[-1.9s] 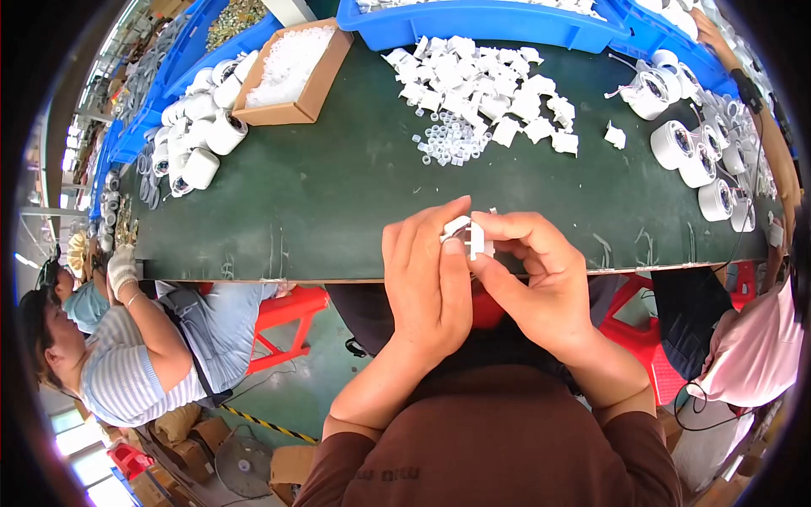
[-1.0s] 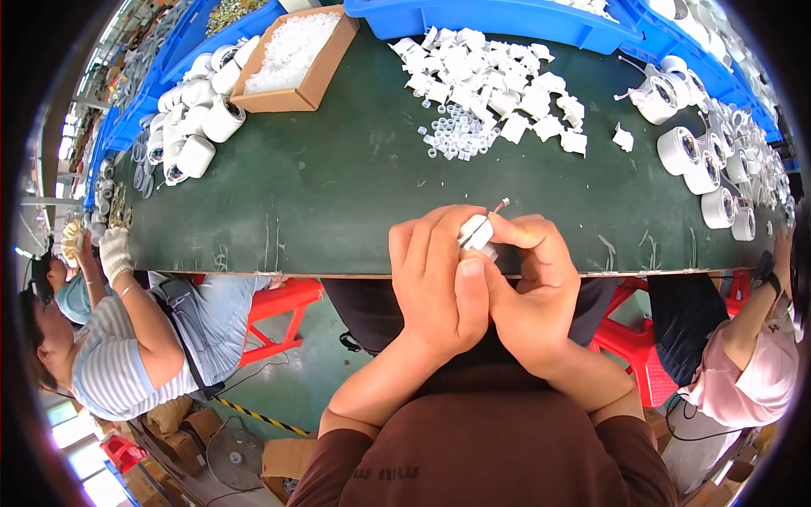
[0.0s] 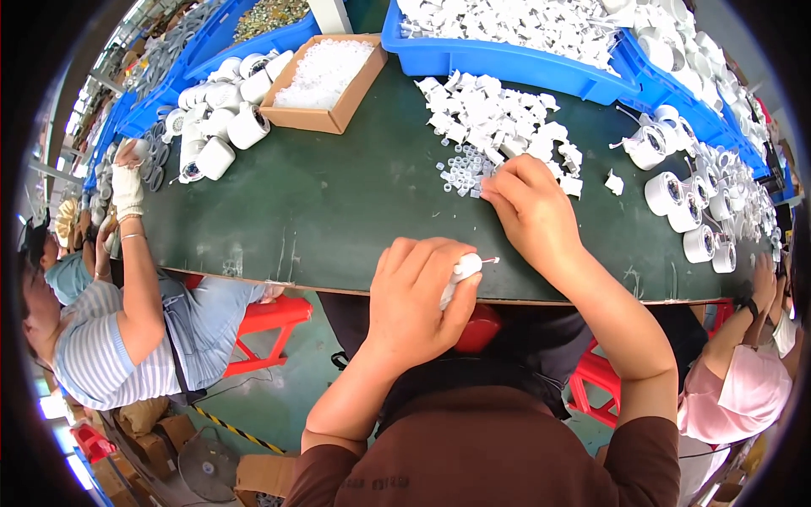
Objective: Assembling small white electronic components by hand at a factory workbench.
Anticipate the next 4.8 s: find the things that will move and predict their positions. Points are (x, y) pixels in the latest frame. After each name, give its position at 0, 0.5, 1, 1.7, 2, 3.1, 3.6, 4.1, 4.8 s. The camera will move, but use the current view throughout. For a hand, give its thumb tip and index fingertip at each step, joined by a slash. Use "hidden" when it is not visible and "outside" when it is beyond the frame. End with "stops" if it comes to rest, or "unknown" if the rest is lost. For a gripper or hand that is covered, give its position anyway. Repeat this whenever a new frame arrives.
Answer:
white cylindrical housing with wire: (456, 276) (477, 280) (480, 285) (468, 287) (324, 212) (234, 161) stops
white cylindrical housing with wire: (664, 193) (664, 193) (664, 193) (664, 193) (664, 193) (485, 275) (474, 274) (479, 281) (488, 282)
small white plastic cover: (469, 265) (490, 267) (482, 275) (468, 283) hidden hidden hidden hidden hidden
small white plastic cover: (613, 183) (613, 183) (613, 183) (613, 183) (613, 183) (613, 183) (613, 183) (613, 183) (593, 214)
small clear plastic ring: (483, 188) (514, 258) (491, 266) (482, 270) hidden hidden hidden hidden hidden
left hand: (466, 274)/(468, 250) (488, 274)/(481, 255) (486, 279)/(482, 259) (474, 278)/(475, 264) (341, 227)/(327, 191) (490, 281)/(496, 247) (483, 267)/(485, 257) (485, 269)/(485, 263) (485, 269)/(487, 264)
right hand: (490, 196)/(492, 185) (522, 266)/(511, 252) (500, 270)/(496, 260) (489, 266)/(482, 258) (572, 220)/(584, 204) (521, 286)/(527, 233) (502, 273)/(502, 262) (581, 213)/(578, 200) (594, 226)/(595, 205)

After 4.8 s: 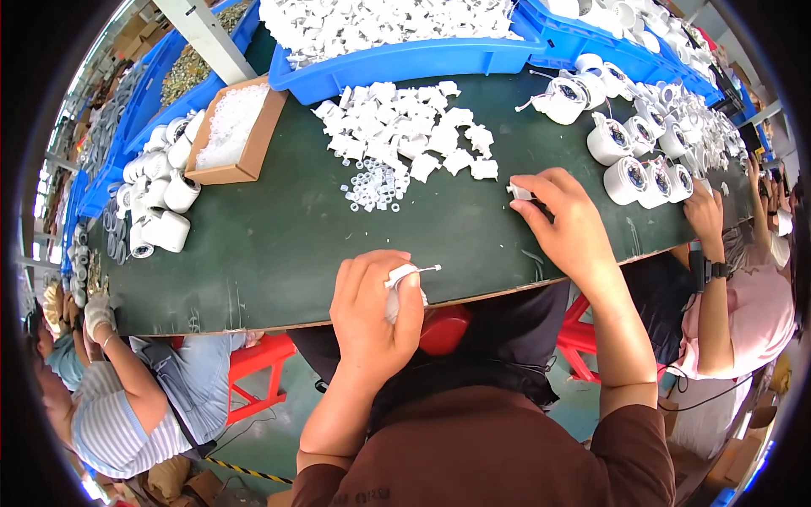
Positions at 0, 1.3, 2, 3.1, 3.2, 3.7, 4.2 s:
white cylindrical housing with wire: (400, 294) (395, 283) (375, 284) (400, 300) (406, 309) (391, 311) (181, 248)
small white plastic cover: (520, 191) (398, 272) (376, 271) (396, 290) (402, 299) (389, 301) hidden
small clear plastic ring: hidden (390, 210) (397, 207) (400, 278) (414, 291) (399, 287) hidden
left hand: (407, 278)/(409, 273) (411, 289)/(406, 256) (387, 281)/(379, 258) (413, 293)/(401, 274) (418, 295)/(406, 278) (401, 296)/(395, 284) (277, 275)/(249, 246)
right hand: (526, 204)/(522, 181) (417, 299)/(414, 262) (413, 207)/(412, 198) (412, 276)/(408, 272) (414, 269)/(411, 266) (414, 281)/(402, 273) (604, 189)/(638, 165)

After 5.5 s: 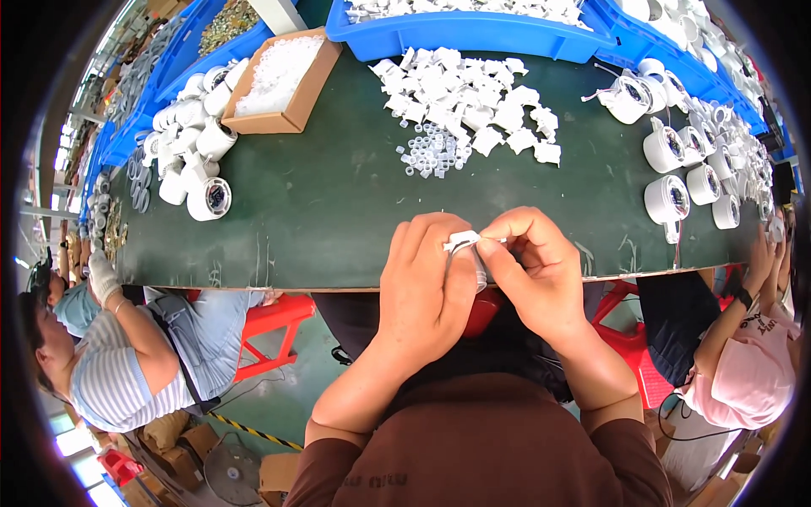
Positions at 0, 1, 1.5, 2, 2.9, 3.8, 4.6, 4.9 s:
white cylindrical housing with wire: (465, 260) (465, 283) (434, 262) (440, 252) (410, 272) (443, 265) (447, 268) (311, 209)
small white plastic cover: (547, 152) (491, 229) (471, 254) (460, 249) (427, 258) (452, 250) (451, 261) hidden
left hand: (463, 252)/(468, 241) (467, 257)/(473, 251) (446, 245)/(450, 224) (455, 262)/(455, 226) (439, 267)/(434, 240) (463, 258)/(454, 235) (455, 256)/(454, 240) (310, 206)/(298, 179)
right hand: (484, 251)/(485, 239) (501, 244)/(494, 210) (476, 274)/(474, 229) (465, 277)/(464, 236) (462, 238)/(460, 240) (481, 249)/(474, 238) (477, 240)/(465, 231) (583, 212)/(593, 191)

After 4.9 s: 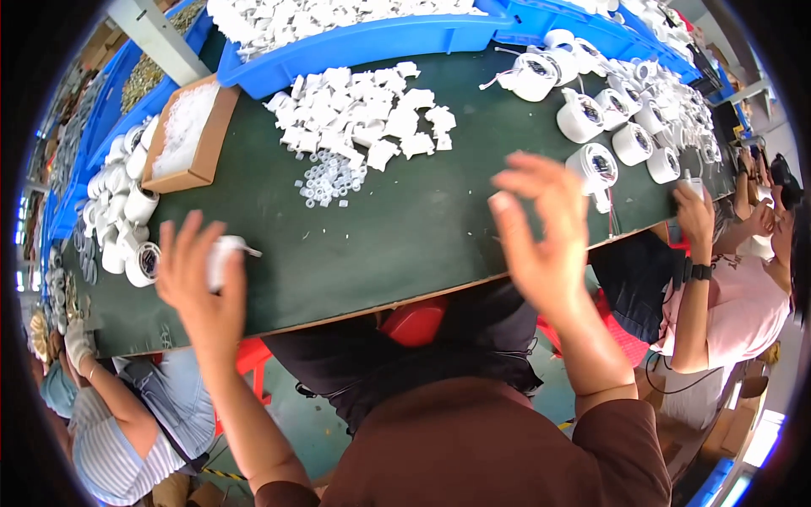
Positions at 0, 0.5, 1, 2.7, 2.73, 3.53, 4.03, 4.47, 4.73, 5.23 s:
white cylindrical housing with wire: (226, 262) (137, 254) (121, 268) stops
white cylindrical housing with wire: (592, 167) (533, 187) (346, 295) (347, 306) (348, 312) (339, 295) (347, 277) (351, 280) (340, 304) (344, 291)
small white plastic cover: hidden hidden (373, 162) (387, 154) (381, 166) (368, 281) (353, 278) (341, 275) (329, 291) (333, 279)
left hand: (232, 256)/(215, 231) (154, 236)/(124, 229) (382, 307)/(346, 236) (350, 277)/(356, 266) (350, 276)/(360, 267) (343, 272)/(340, 253) (348, 284)/(348, 252) (356, 288)/(349, 255) (357, 290)/(341, 264) (352, 284)/(340, 262)
right hand: (497, 205)/(504, 180) (531, 212)/(560, 150) (414, 269)/(400, 217) (406, 167)/(379, 146) (405, 179)/(381, 154) (392, 288)/(367, 249) (374, 293)/(359, 250) (372, 294)/(359, 252) (372, 282)/(356, 257) (368, 197)/(359, 192)

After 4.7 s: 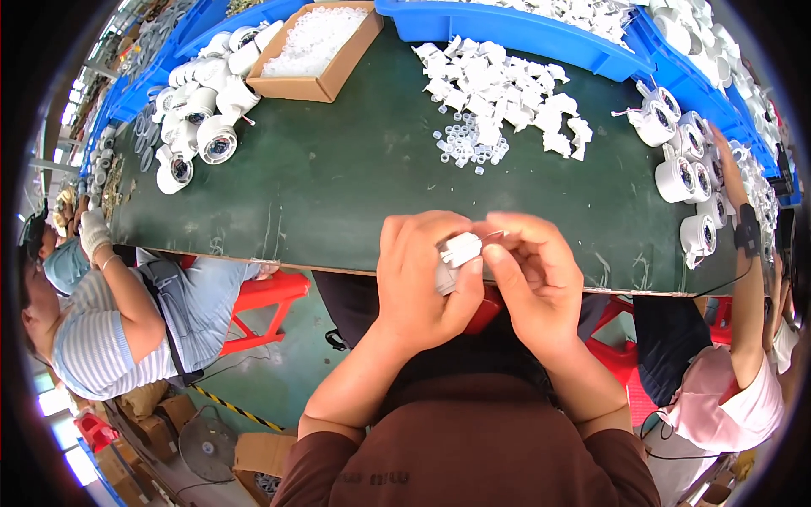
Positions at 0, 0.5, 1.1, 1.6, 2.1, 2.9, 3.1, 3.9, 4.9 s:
white cylindrical housing with wire: (451, 265) (458, 253) (462, 260) (460, 258) (429, 269) (209, 127) (209, 127) (209, 127) hidden
white cylindrical housing with wire: hidden hidden hidden hidden hidden hidden (662, 107) (652, 98) (469, 248)
white cylindrical housing with wire: (654, 122) (654, 122) (654, 122) (654, 122) (654, 122) (641, 144) (639, 181) (642, 202) (642, 202)
white cylindrical housing with wire: (665, 103) (665, 103) (665, 103) (665, 103) (665, 103) (657, 122) (647, 137) (640, 155) (640, 155)
small white plastic cover: (464, 247) (468, 237) (472, 245) (471, 246) (452, 260) hidden hidden hidden hidden
small clear plastic ring: (479, 170) (481, 170) (482, 236) (480, 235) (469, 249) hidden hidden hidden hidden
left hand: (471, 257)/(468, 226) (464, 250)/(465, 224) (478, 253)/(473, 229) (479, 247)/(472, 227) (455, 258)/(458, 244) (371, 216)/(344, 178) (380, 215)/(357, 177) (375, 213)/(369, 191) (484, 247)/(485, 224)
right hand: (487, 254)/(485, 224) (497, 174)/(492, 165) (495, 240)/(485, 231) (488, 235)/(482, 224) (481, 248)/(470, 239) (641, 114)/(650, 101) (634, 158)/(638, 121) (647, 114)/(659, 87) (514, 252)/(513, 238)

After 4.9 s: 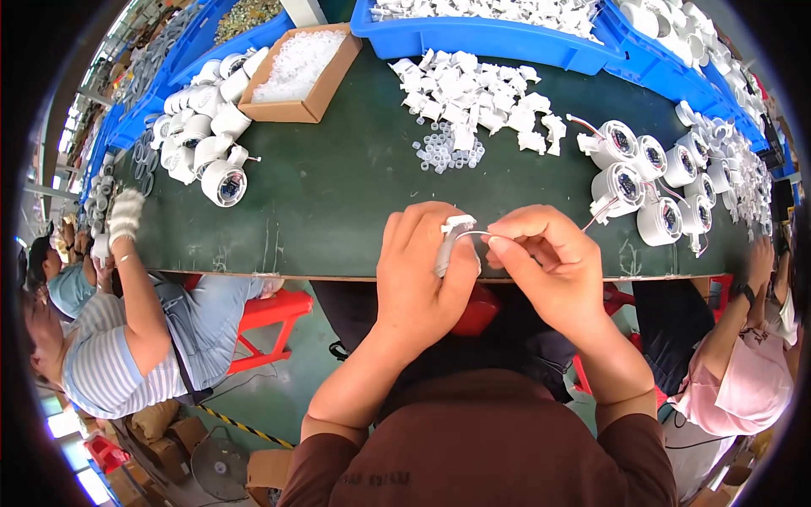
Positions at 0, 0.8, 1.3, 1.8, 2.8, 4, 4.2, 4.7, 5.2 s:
white cylindrical housing with wire: (450, 247) (455, 255) (438, 250) (450, 271) (443, 236) (439, 248) (434, 252) (445, 260) (445, 262)
small white plastic cover: hidden hidden (472, 111) (490, 214) (464, 239) (451, 234) (448, 235) (452, 246) (451, 248)
small clear plastic ring: hidden hidden hidden hidden hidden (474, 163) (471, 162) (458, 238) (458, 238)
left hand: (465, 246)/(465, 224) (465, 244)/(465, 232) (448, 236)/(448, 227) (450, 242)/(456, 235) (445, 243)/(447, 209) (450, 250)/(448, 220) (444, 250)/(445, 224) (454, 253)/(453, 231) (458, 252)/(452, 230)
right hand: (493, 247)/(490, 233) (487, 149)/(494, 144) (476, 122)/(479, 105) (491, 225)/(477, 195) (467, 261)/(458, 217) (482, 167)/(481, 155) (481, 166)/(480, 155) (475, 242)/(465, 232) (461, 236)/(461, 234)

